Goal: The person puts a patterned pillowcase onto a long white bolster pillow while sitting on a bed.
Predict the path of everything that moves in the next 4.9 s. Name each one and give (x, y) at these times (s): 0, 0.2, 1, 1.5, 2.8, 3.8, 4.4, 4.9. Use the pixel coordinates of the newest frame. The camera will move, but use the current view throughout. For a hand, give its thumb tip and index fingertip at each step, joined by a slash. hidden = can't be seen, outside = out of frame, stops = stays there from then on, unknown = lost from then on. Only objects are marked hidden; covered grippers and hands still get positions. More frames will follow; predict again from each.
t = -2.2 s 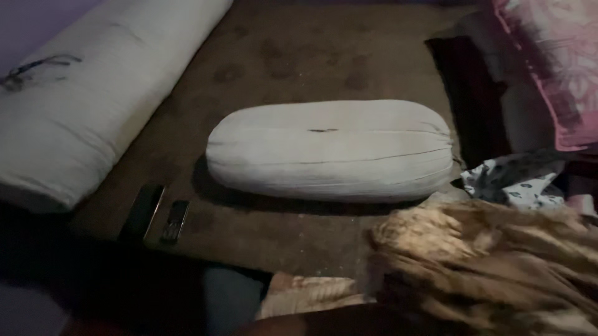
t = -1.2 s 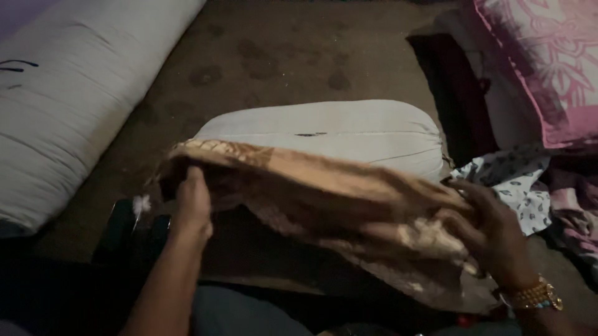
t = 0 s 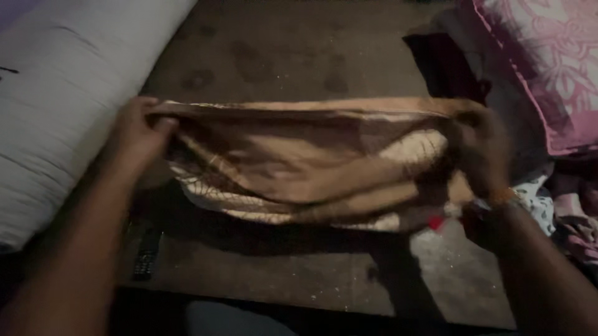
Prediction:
brown patterned pillowcase: (308, 163) (304, 163) (351, 227) (362, 234) (333, 182) (332, 179) (326, 178) (332, 177)
white bolster pillow with small tear: (371, 117) (384, 108) (373, 168) (418, 194) (405, 320) stops
left hand: (178, 124)/(158, 106) (231, 155)/(190, 128) (264, 175)/(241, 146) (261, 166)/(251, 147) (427, 274)/(407, 240) (397, 254)/(403, 235) (362, 197)/(360, 195) (363, 223)/(364, 215)
right hand: (447, 128)/(453, 115) (378, 137)/(393, 126) (472, 253)/(492, 246) (456, 256)/(454, 234) (470, 220)/(456, 202) (464, 219)/(476, 202) (458, 219)/(466, 203) (463, 212)/(466, 202)

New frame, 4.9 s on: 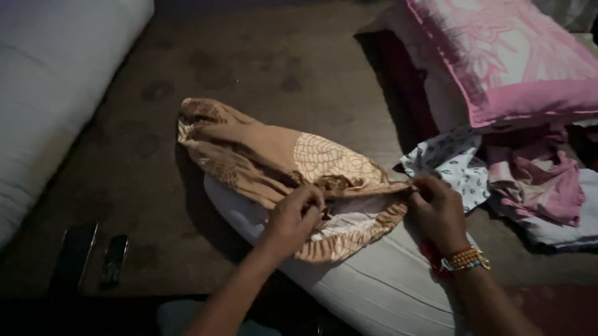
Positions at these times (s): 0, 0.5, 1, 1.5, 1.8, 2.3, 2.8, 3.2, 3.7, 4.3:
brown patterned pillowcase: (290, 170) (273, 178) (202, 33) (195, 137) (200, 139) (193, 135) (187, 136) (201, 153) (206, 154) (197, 164)
white bolster pillow with small tear: (346, 271) (346, 271) (346, 271) (346, 271) (346, 271) (346, 271) (259, 197) (287, 217) (318, 226) (295, 252)
left hand: (320, 209)/(320, 202) (293, 242)/(303, 215) outside (208, 194)/(202, 177) (198, 190)/(194, 174) (209, 186)/(195, 173) (202, 201)/(205, 190) (218, 229)/(221, 220) (211, 255)/(211, 255) (224, 231)/(220, 231)
right hand: (409, 191)/(412, 182) (379, 217)/(379, 198) (314, 101)/(316, 91) (305, 132)/(306, 132) (300, 110)/(286, 109) (276, 119)/(273, 121) (303, 145)/(304, 145) (308, 165)/(310, 170) (287, 174)/(288, 167) (270, 178)/(270, 172)

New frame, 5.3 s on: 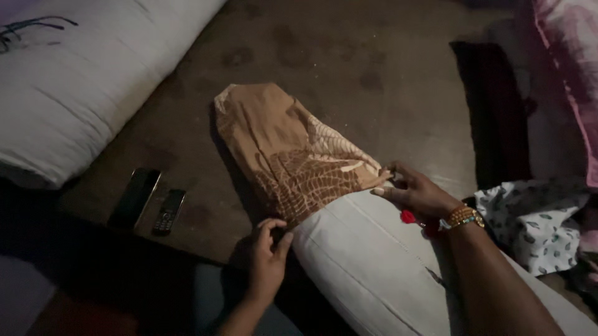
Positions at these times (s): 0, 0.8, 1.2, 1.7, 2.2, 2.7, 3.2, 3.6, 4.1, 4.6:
brown patterned pillowcase: (285, 152) (303, 143) (307, 155) (309, 149) (312, 152) (316, 155) (302, 144) (307, 137) (308, 132) (317, 150)
white bolster pillow with small tear: (397, 271) (432, 257) (439, 264) (425, 262) (427, 264) (432, 264) (393, 241) (409, 243) (389, 254) (398, 269)
left hand: (291, 235)/(285, 229) (311, 206)/(312, 201) (311, 236)/(318, 218) (340, 207)/(333, 197) (334, 226)/(341, 225) (368, 234)/(340, 197) (311, 224)/(313, 220) (318, 183)/(310, 170) (329, 165)/(326, 164) (341, 199)/(340, 195)
right hand: (381, 192)/(384, 180) (340, 240)/(336, 188) (339, 238)/(347, 184) (412, 171)/(418, 151) (424, 172)/(420, 160) (451, 214)/(468, 188) (344, 309)/(337, 283) (364, 232)/(351, 226) (380, 147)/(377, 145) (393, 172)/(393, 167)

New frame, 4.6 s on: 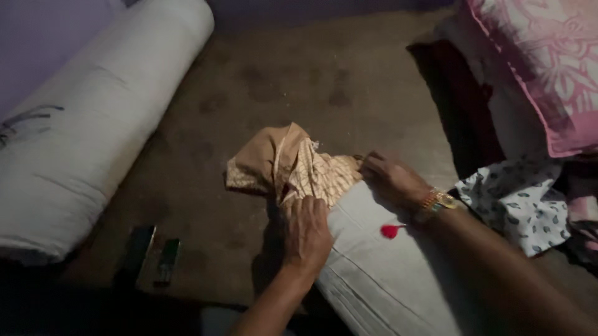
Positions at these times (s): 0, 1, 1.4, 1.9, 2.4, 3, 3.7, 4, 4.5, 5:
brown patterned pillowcase: (294, 170) (306, 182) (307, 158) (317, 162) (308, 159) (284, 157) (295, 170) (283, 161) (285, 165) (287, 172)
white bolster pillow with small tear: (397, 271) (388, 269) (392, 270) (391, 265) (385, 264) (390, 269) (398, 278) (396, 275) (402, 279) (395, 282)
left hand: (322, 213)/(321, 210) (316, 143)/(294, 131) (261, 121)/(267, 117) (265, 147)/(250, 125) (275, 86)/(273, 80) (289, 240)/(283, 224) (300, 269)/(295, 261) (306, 256)/(293, 243) (305, 254)/(308, 253) (287, 259)/(283, 252)
right hand: (368, 178)/(367, 173) (374, 188)/(375, 180) (383, 184)/(382, 183) (391, 181)/(392, 183) (385, 180)/(386, 184) (392, 180)/(395, 180) (393, 186)/(395, 187) (369, 202)/(364, 194) (357, 209)/(346, 203) (387, 193)/(379, 190)

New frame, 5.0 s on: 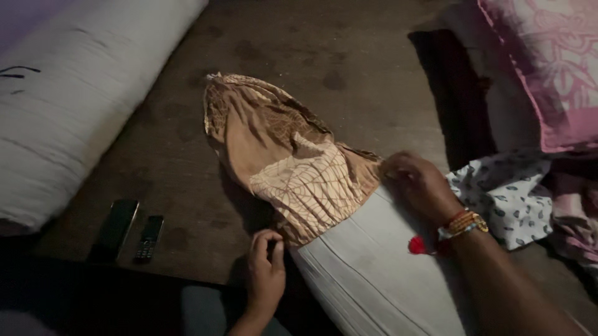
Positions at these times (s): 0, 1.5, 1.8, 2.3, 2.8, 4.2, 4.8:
brown patterned pillowcase: (285, 157) (283, 156) (288, 159) (288, 150) (276, 154) (276, 171) (287, 168)
white bolster pillow with small tear: (388, 271) (397, 273) (403, 273) (429, 254) (382, 277) (389, 278) (404, 269)
left hand: (281, 243)/(277, 237) (312, 237)/(312, 235) (321, 254)/(317, 251) (341, 254)/(326, 221) (306, 238)/(297, 227) (321, 248)/(314, 239) (326, 250)/(316, 246)
right hand: (386, 182)/(378, 179) (386, 187)/(384, 179) (393, 189)/(393, 182) (437, 213)/(442, 156) (344, 200)/(335, 193) (369, 187)/(366, 193) (395, 188)/(391, 179)

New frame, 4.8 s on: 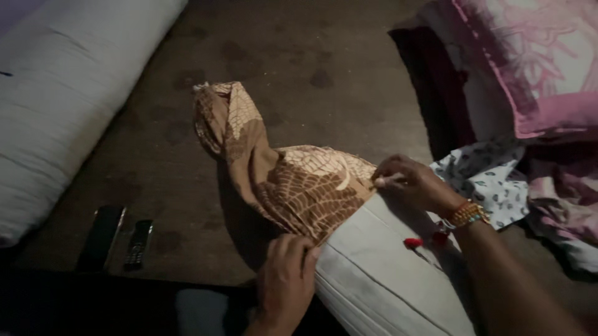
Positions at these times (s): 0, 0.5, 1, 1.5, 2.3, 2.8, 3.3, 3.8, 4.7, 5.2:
brown patterned pillowcase: (276, 173) (273, 186) (281, 177) (282, 167) (287, 167) (292, 174) (283, 171) (281, 173) (279, 174) (286, 172)
white bolster pillow with small tear: (392, 266) (395, 259) (395, 263) (393, 260) (398, 266) (404, 270) (390, 266) (388, 265) (389, 263) (396, 262)
left hand: (317, 251)/(307, 248) (309, 282)/(296, 266) (260, 145)/(244, 139) (211, 130)/(220, 118) (373, 207)/(364, 194) (392, 224)/(390, 220) (349, 163)/(345, 155) (339, 160)/(339, 159) (345, 155)/(343, 154) (318, 264)/(316, 254)
right hand: (380, 188)/(376, 180) (384, 188)/(394, 186) (381, 180)/(374, 171) (375, 180)/(371, 175) (393, 187)/(389, 181) (386, 177)/(388, 175) (381, 177)/(377, 172) (381, 179)/(377, 174) (387, 183)/(382, 179) (387, 187)/(383, 175)

